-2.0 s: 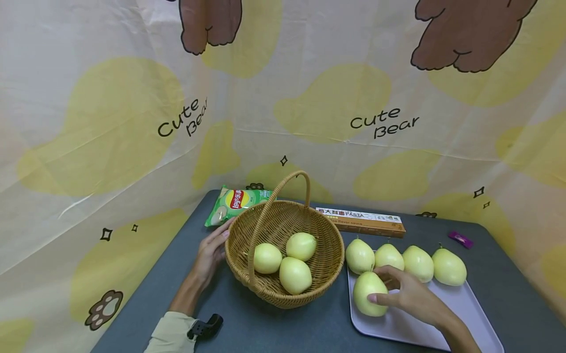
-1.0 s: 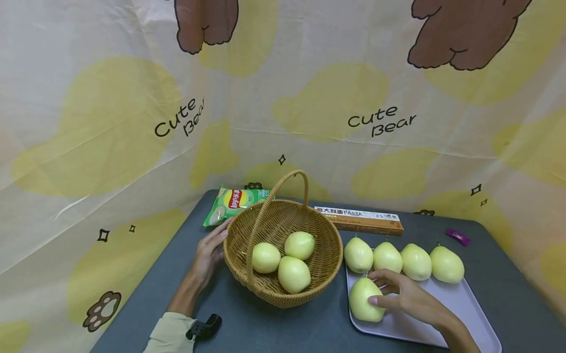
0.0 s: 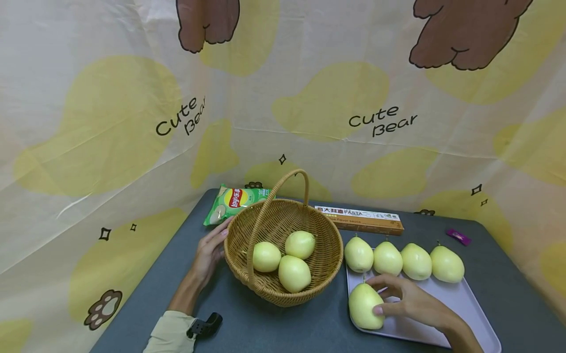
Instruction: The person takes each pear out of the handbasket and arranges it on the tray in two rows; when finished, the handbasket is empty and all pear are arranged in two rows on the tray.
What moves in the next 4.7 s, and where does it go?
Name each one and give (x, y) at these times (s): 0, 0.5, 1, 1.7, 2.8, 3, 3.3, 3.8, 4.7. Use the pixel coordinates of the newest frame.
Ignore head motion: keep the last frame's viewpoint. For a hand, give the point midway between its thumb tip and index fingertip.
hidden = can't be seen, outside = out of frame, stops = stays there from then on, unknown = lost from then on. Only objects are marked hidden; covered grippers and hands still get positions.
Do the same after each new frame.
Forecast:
right hand: (368, 296) (370, 294) (373, 288) (376, 278) (335, 243) (325, 235) (311, 228) (291, 218) (272, 215)

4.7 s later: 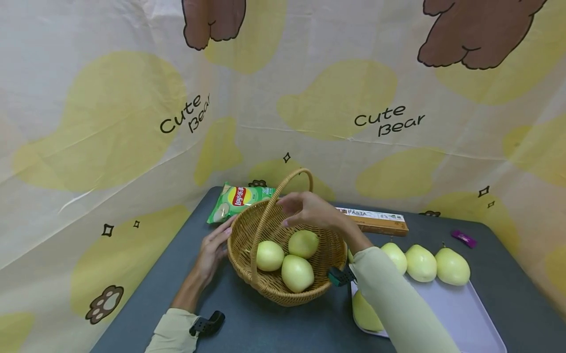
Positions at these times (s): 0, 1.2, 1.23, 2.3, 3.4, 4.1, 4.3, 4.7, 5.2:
pale yellow pear: (270, 256) (269, 256) (269, 256) (271, 254) (280, 231) (302, 236) (308, 240) (321, 243) (342, 244)
right hand: (275, 215) (262, 246) (261, 247) (262, 254) (271, 228) (296, 228) (303, 233) (317, 234) (343, 235)

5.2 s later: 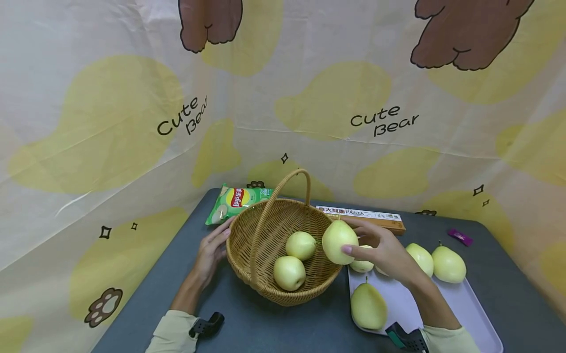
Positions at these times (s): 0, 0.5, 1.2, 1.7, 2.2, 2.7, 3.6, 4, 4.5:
pale yellow pear: (340, 242) (361, 249) (382, 263) (393, 272) (398, 279) (400, 287) (401, 298) (401, 300) (402, 302)
right hand: (341, 234) (363, 240) (384, 255) (395, 262) (400, 268) (403, 278) (401, 287) stops

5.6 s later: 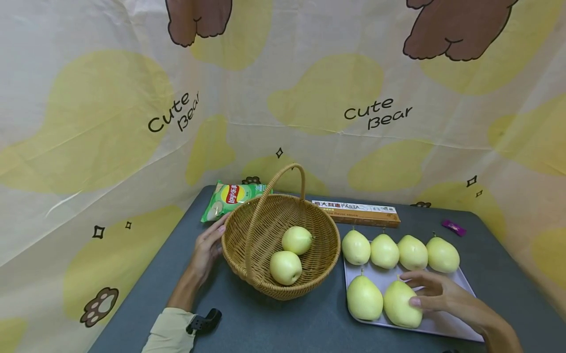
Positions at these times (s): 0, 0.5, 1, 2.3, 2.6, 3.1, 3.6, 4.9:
right hand: (406, 288) (409, 288) (410, 278) (367, 239) (352, 229) (332, 212) (313, 202) (284, 213)

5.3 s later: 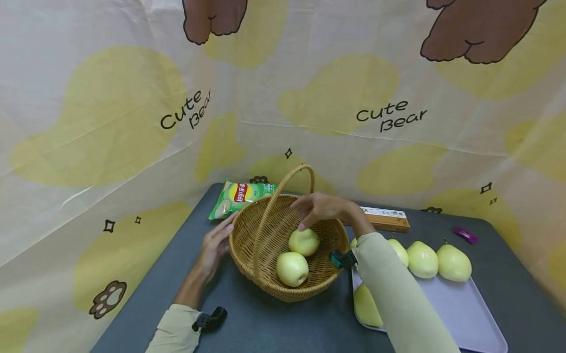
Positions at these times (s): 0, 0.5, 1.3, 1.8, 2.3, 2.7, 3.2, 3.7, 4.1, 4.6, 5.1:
pale yellow pear: (304, 242) (304, 242) (304, 242) (302, 237) (305, 233) (308, 230) (316, 226) (334, 228) (346, 233) (371, 244) (395, 254)
right hand: (290, 219) (291, 229) (293, 237) (292, 234) (295, 228) (296, 226) (306, 222) (325, 222) (342, 230) (367, 238) (390, 248)

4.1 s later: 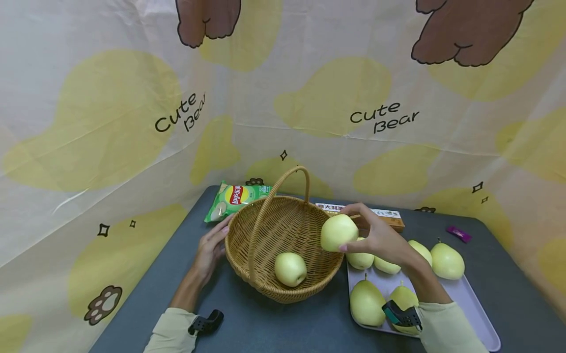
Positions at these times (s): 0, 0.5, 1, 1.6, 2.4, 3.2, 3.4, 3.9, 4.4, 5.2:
pale yellow pear: (340, 233) (364, 243) (388, 253) (413, 264) (438, 285) (440, 303) (442, 305) (443, 312) (447, 313) (448, 318)
right hand: (336, 230) (360, 238) (383, 247) (411, 260) (439, 275) (439, 288) (441, 291) (441, 297) (445, 297) (447, 302)

